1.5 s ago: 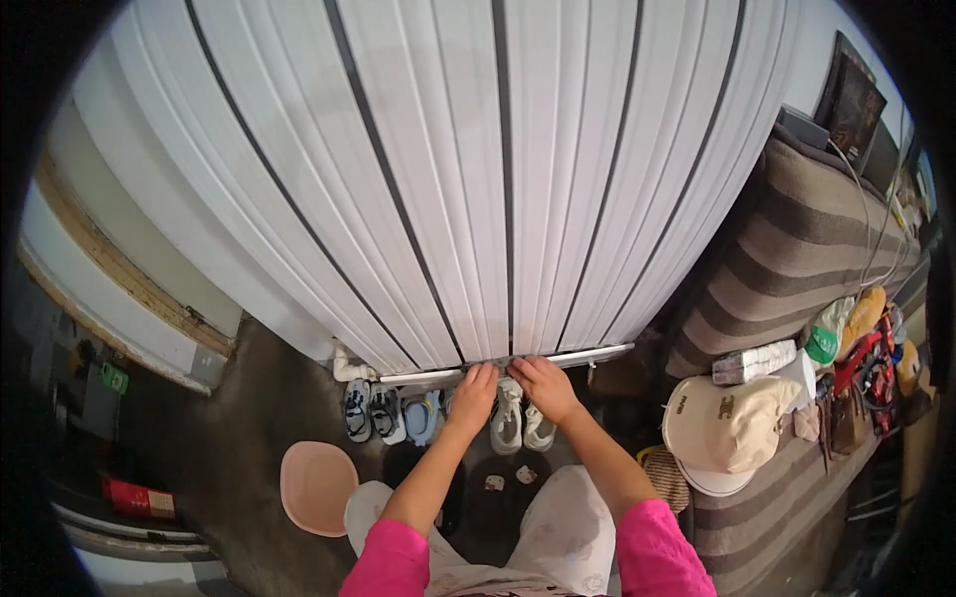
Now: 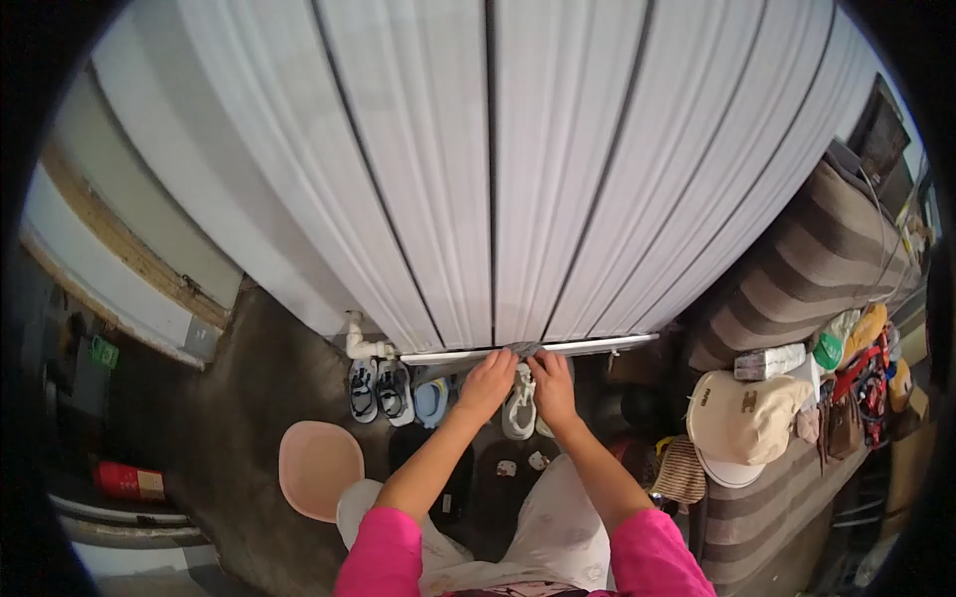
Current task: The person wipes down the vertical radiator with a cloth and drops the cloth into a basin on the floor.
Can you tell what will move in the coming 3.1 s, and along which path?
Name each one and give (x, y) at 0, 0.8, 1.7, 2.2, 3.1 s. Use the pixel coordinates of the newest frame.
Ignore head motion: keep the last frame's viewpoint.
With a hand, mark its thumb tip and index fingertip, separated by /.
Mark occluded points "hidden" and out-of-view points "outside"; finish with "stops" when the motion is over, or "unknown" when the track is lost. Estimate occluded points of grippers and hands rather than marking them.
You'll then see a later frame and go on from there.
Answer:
gray cleaning cloth: (523, 351) (385, 357) (314, 454) (281, 470) (281, 470)
left hand: (507, 373)/(513, 355) (392, 380)/(394, 361) (301, 452)/(301, 446) (265, 439)/(292, 429) unknown
right hand: (536, 376)/(530, 358) (410, 377)/(403, 361) (346, 442)/(338, 433) (339, 390)/(327, 406) unknown

